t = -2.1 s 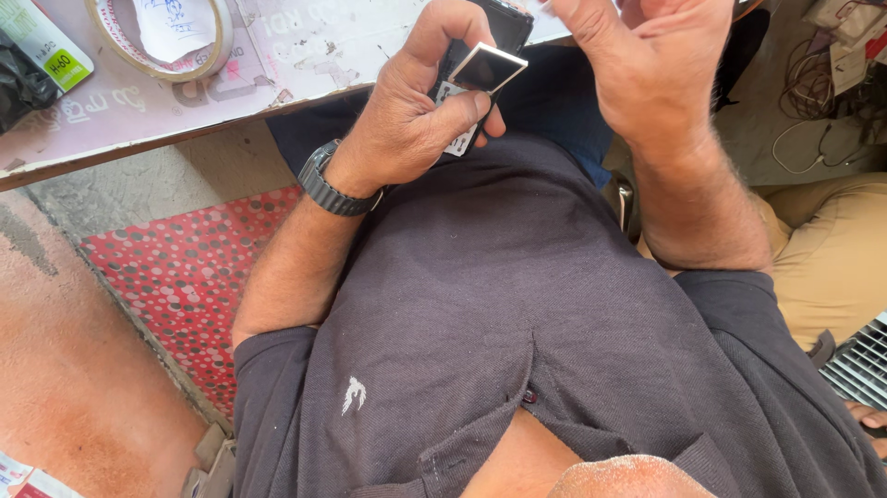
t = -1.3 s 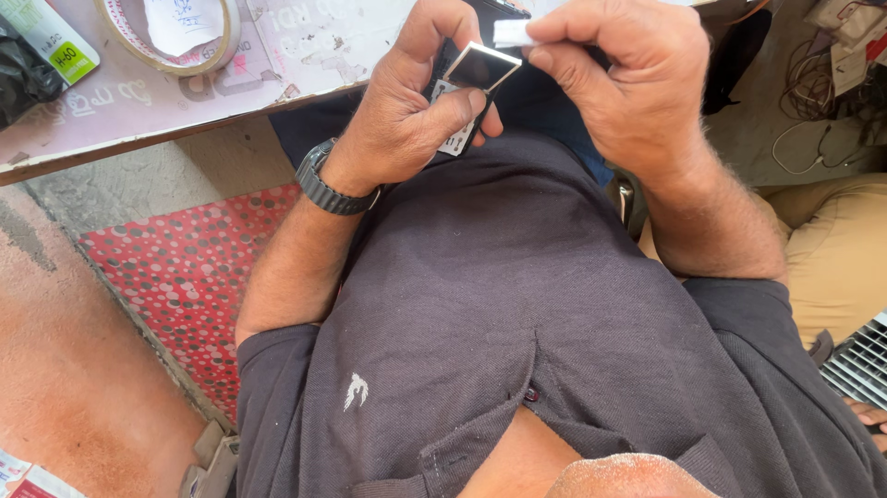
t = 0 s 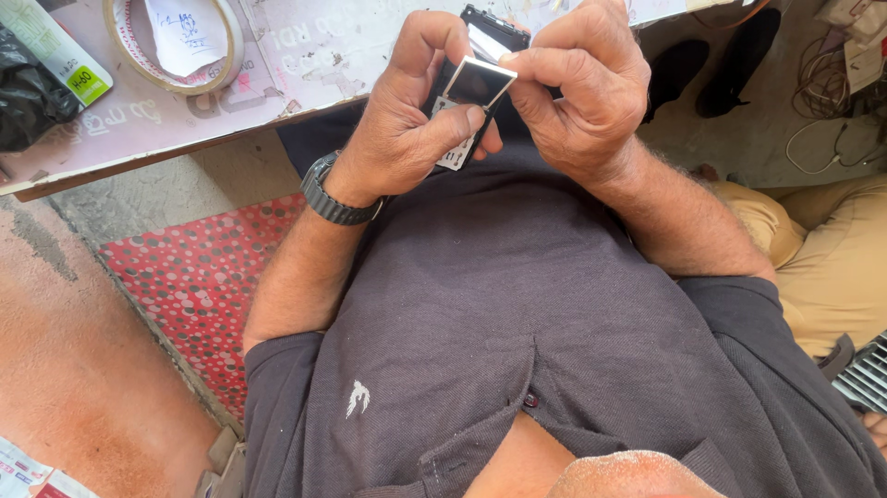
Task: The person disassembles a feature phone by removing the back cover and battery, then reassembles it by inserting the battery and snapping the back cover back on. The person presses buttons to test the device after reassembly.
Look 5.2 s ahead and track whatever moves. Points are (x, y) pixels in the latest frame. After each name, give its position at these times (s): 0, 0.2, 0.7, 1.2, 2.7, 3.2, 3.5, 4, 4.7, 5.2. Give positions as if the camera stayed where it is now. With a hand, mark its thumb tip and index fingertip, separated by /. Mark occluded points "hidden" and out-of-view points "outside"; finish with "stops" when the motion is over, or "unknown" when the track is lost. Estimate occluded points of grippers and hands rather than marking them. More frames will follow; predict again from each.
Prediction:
black feature phone body with display: (474, 91) (474, 92) (473, 87) (474, 89) (456, 171) stops
small white strip: (489, 43) (490, 43) (488, 38) (488, 40) (470, 143) (471, 137) (473, 135) (469, 138) (468, 139) hidden
left hand: (481, 110)/(462, 65) (481, 110)/(460, 63) (482, 106)/(454, 30) (467, 100)/outside (462, 197)/(448, 139) (460, 192)/(447, 132) (458, 192)/(442, 127) (457, 188)/(445, 134) (454, 181)/(446, 128) (454, 176)/(442, 103)
right hand: (491, 77)/(511, 60) (494, 71)/(513, 56) (509, 62)/(511, 50) (511, 54)/(520, 47) (485, 148)/(497, 143) (490, 147)/(498, 142) (490, 153)/(503, 124) (495, 160)/(494, 136) (489, 141)/(494, 124) (482, 133)/(491, 121)

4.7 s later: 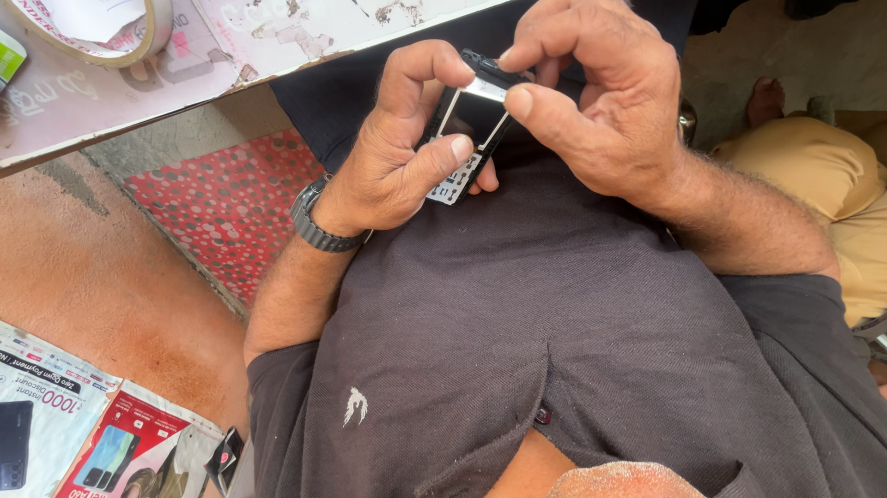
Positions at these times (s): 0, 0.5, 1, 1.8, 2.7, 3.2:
black feature phone body with display: (470, 127) (469, 126) (461, 104) (444, 7) outside outside
left hand: (467, 142)/(457, 75) (466, 139)/(453, 39) (461, 84)/outside outside/(438, 17) outside outside
right hand: (511, 92)/(519, 68) (503, 78)/(516, 62) (500, 47)/(507, 28) (487, 42)/(477, 37) (496, 39)/(479, 30) (503, 35)/(479, 25)

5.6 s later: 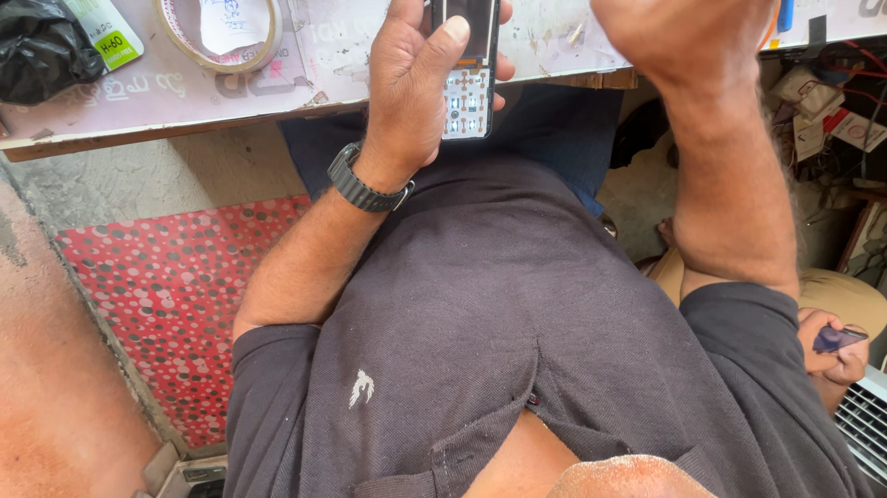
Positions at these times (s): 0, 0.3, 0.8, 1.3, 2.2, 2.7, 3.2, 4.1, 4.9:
black feature phone body with display: (467, 55) (466, 58) (455, 57) (447, 67) (472, 72) (497, 73) (518, 63) (520, 47) (523, 38)
phone front cover with keypad: hidden hidden (564, 64) (552, 69) (603, 57) (593, 56) (592, 38) (532, 31) (533, 30)
left hand: (454, 26)/outside (451, 30)/outside (474, 48)/outside (474, 56)/(451, 7) (422, 22)/(487, 20) (447, 26)/(505, 32) (463, 21)/(518, 7) (477, 11)/outside (483, 23)/outside

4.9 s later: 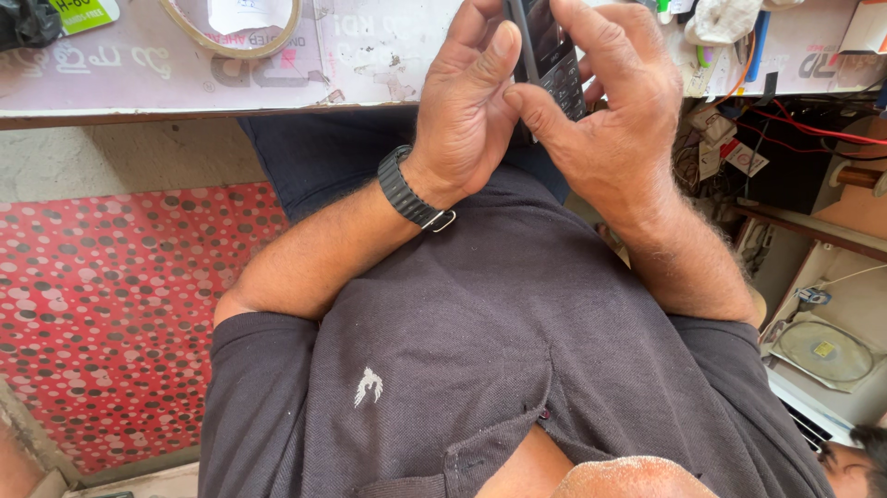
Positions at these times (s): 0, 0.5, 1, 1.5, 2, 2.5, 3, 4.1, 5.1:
black feature phone body with display: (538, 58) (535, 63) (536, 64) (538, 62) (543, 51) (553, 50) (545, 62) (515, 82) (522, 75)
phone front cover with keypad: (549, 53) (541, 60) (542, 62) (545, 60) (550, 50) (560, 50) (552, 61) (517, 84) (524, 75)
left hand: (501, 38)/(523, 2) (489, 52)/(514, 0) (498, 74)/(516, 5) (509, 74)/(520, 5) (523, 71)/(526, 3) (544, 91)/(536, 11) (532, 90)/(530, 21) (472, 79)/(505, 28) (464, 63)/(503, 20)
right hand: (507, 98)/(560, 6) (505, 119)/(555, 44) (502, 136)/(555, 54) (505, 140)/(558, 50) (516, 130)/(562, 48) (525, 138)/(573, 46) (509, 143)/(562, 57) (486, 138)/(552, 95) (480, 148)/(571, 78)

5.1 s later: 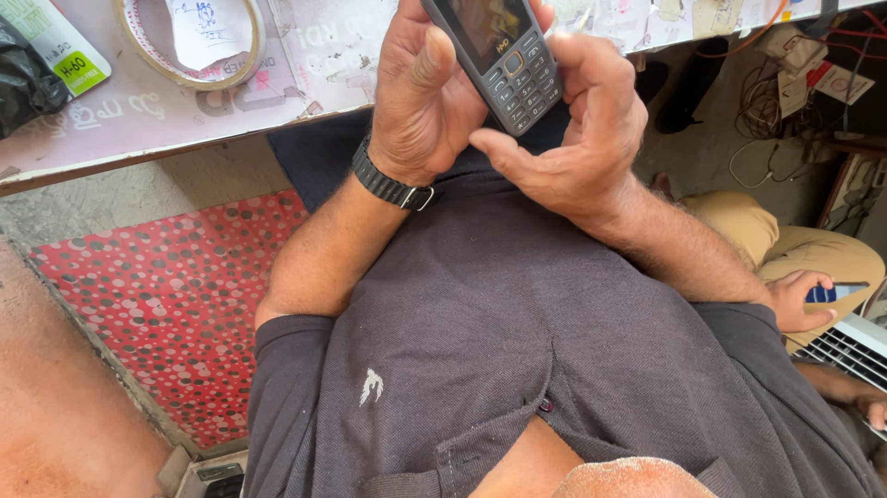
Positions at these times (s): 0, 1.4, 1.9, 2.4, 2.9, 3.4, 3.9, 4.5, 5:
black feature phone body with display: (500, 53) (483, 68) (490, 72) (485, 69) (485, 65) (478, 55) (486, 49) stops
phone front cover with keypad: (503, 53) (485, 68) (493, 72) (487, 69) (486, 65) (479, 54) (487, 48) stops
left hand: (434, 52)/outside (449, 27)/(474, 24) (462, 44)/(484, 39) (448, 27)/(479, 19) (448, 26)/(498, 16) (433, 3)/(459, 20) outside/(461, 16) outside/(475, 8) outside/(460, 5)
right hand: (475, 134)/(557, 46) (526, 80)/(507, 48) (527, 81)/(500, 35) (500, 112)/(510, 23) (474, 114)/(525, 33) (475, 112)/(484, 71) (494, 93)/(485, 79) (493, 95)/(486, 82) (495, 103)/(542, 28)

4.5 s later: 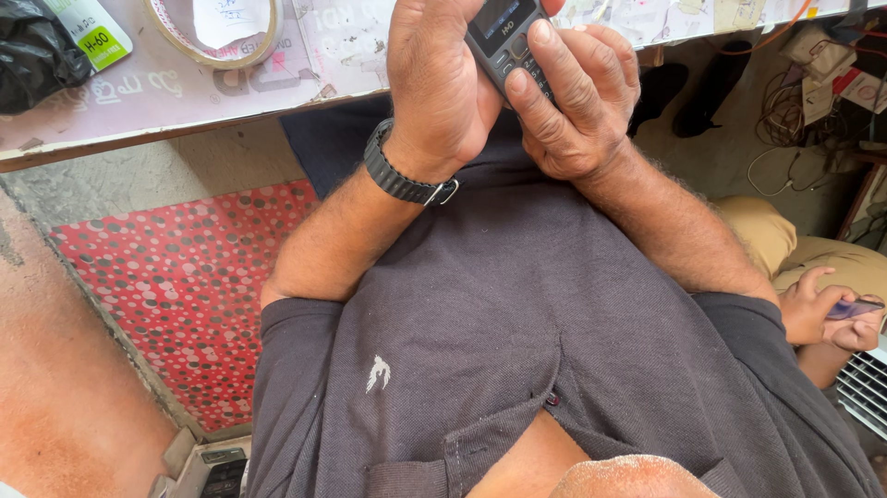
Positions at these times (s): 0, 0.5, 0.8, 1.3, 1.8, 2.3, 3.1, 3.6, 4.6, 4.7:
black feature phone body with display: (510, 37) (512, 35) (517, 50) (515, 58) (515, 61) (509, 34) (553, 53) (558, 63) (567, 69) (564, 69)
phone front cover with keypad: (511, 36) (513, 35) (519, 50) (516, 58) (517, 61) (510, 32) (555, 44) (559, 52) (569, 59) (566, 59)
left hand: outside outside outside/(499, 7) (491, 13)/(512, 4) (491, 16)/outside outside/(491, 3) (518, 74)/outside (533, 86)/(523, 14) (528, 88)/(528, 39) (534, 95)/(537, 42)
right hand: (513, 88)/(508, 73) (515, 96)/(568, 19) (559, 48)/(535, 34) (553, 53)/(540, 39) (556, 56)/(540, 35) (495, 118)/(551, 46) (588, 90)/(613, 46) (596, 99)/(615, 44) (595, 102)/(607, 48) (588, 102)/(597, 51)

